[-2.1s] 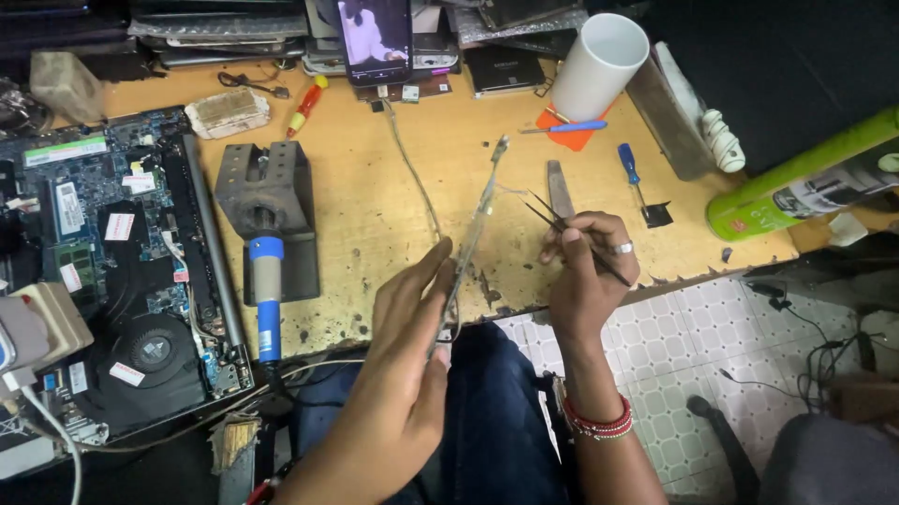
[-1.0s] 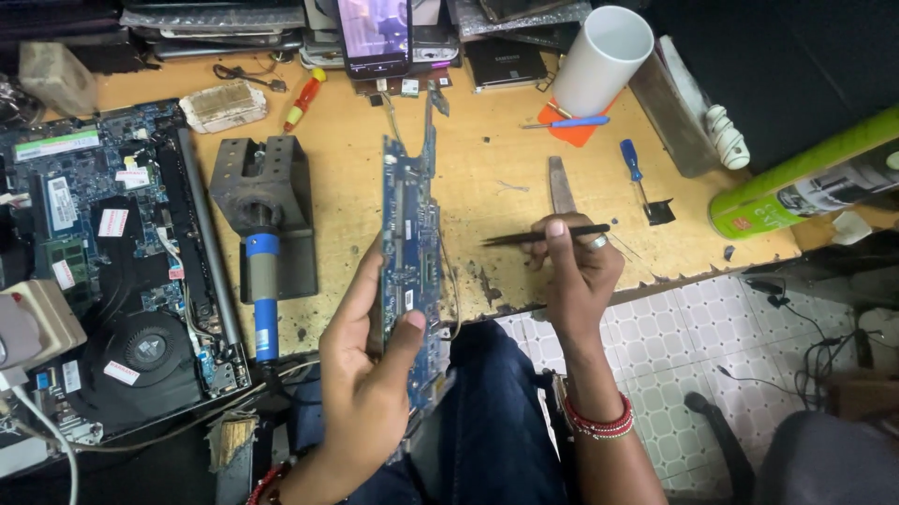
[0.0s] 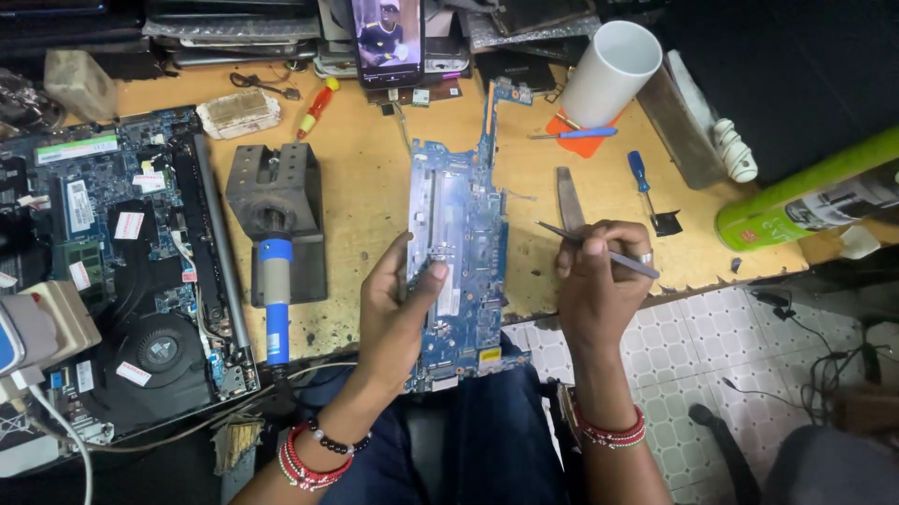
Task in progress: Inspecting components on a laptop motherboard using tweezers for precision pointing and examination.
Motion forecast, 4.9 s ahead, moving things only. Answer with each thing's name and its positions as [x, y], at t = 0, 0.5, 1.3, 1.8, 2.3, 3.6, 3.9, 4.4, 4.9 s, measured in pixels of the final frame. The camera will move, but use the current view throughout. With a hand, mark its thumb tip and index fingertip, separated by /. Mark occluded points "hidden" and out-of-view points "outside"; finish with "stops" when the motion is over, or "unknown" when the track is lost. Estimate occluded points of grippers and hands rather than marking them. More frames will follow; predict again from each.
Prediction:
black tweezers: [598, 250] [577, 251] [561, 261] [562, 262] [562, 262] [577, 257] [575, 259] [571, 262] [568, 265]
left hand: [441, 268]/[429, 228] [442, 274]/[422, 231] [444, 282]/[431, 237] [445, 281]/[430, 239] [446, 282]/[432, 236] [441, 278]/[421, 236] [441, 278]/[417, 236] stops
right hand: [594, 239]/[598, 236] [571, 255]/[570, 239] [541, 257]/[545, 247] [543, 259]/[546, 247] [547, 259]/[547, 248] [569, 248]/[565, 240] [563, 247]/[560, 241] [557, 252]/[553, 248] [555, 252]/[551, 244]

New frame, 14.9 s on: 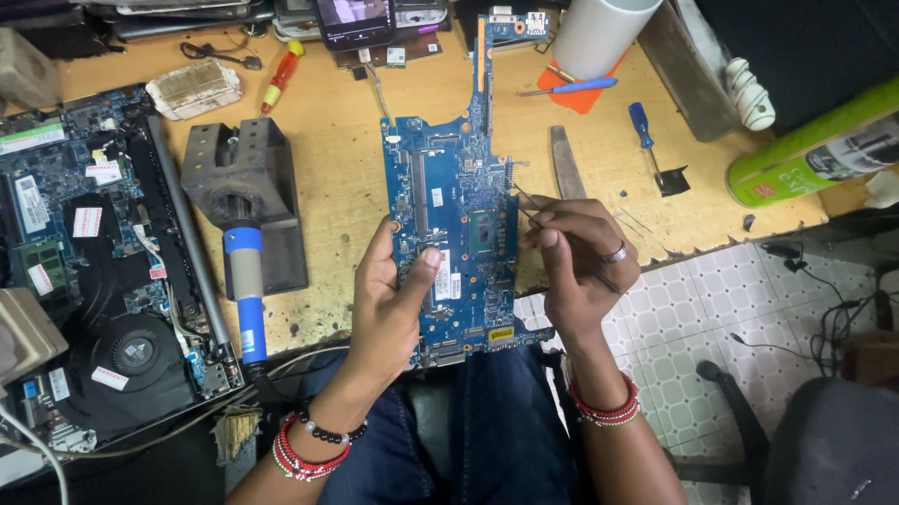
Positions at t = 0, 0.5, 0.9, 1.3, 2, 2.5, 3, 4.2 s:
blue laptop motherboard: [454, 234] [454, 235] [454, 234] [455, 234] [456, 235] [456, 234] [457, 235] [473, 244]
black tweezers: [562, 238] [561, 239] [563, 238] [565, 237] [592, 241] [581, 241] [579, 242] [624, 237]
left hand: [431, 264]/[395, 221] [434, 263]/[397, 220] [432, 262]/[398, 218] [430, 263]/[396, 221] [430, 263]/[398, 221] [429, 263]/[399, 223] [430, 263]/[403, 221] [437, 271]/[433, 224]
right hand: [552, 229]/[544, 220] [548, 229]/[541, 220] [551, 228]/[544, 220] [547, 228]/[541, 219] [590, 230]/[580, 216] [574, 232]/[575, 221] [572, 232]/[571, 221] [632, 226]/[612, 217]

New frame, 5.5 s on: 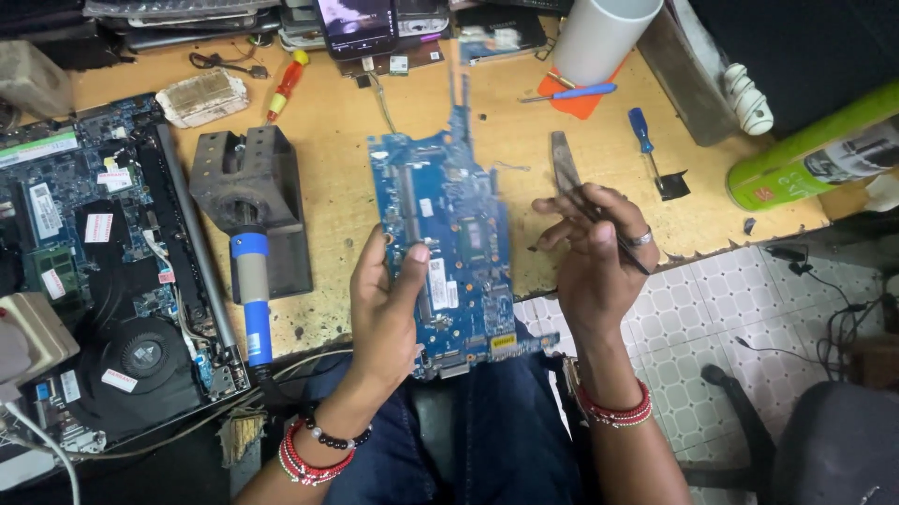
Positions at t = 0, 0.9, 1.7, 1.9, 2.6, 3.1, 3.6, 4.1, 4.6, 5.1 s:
black tweezers: [601, 223] [511, 230] stops
left hand: [418, 250]/[415, 216] [423, 269]/[361, 239] [420, 272]/[357, 245] stops
right hand: [599, 227]/[585, 198] [516, 254]/[502, 243] [519, 252]/[505, 246] [520, 255]/[502, 246] [520, 254]/[503, 246] [521, 252]/[503, 244] [520, 250]/[503, 243] [520, 249]/[503, 242] [529, 251]/[512, 242] [521, 254]/[504, 244]

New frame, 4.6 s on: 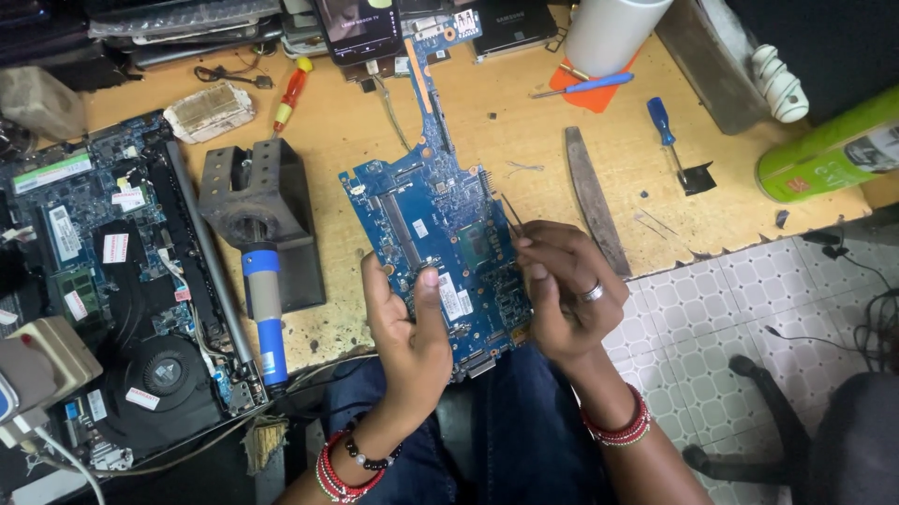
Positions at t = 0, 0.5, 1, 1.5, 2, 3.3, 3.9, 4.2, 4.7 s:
black tweezers: [524, 237] [519, 242] [522, 242] [512, 241] stops
left hand: [431, 282]/[368, 252] [430, 286]/[366, 258] [432, 287]/[365, 257] [431, 285]/[366, 256] [432, 286]/[365, 258] [433, 284]/[370, 251] [430, 275]/[406, 256] [433, 280]/[391, 247] [432, 286]/[368, 256]

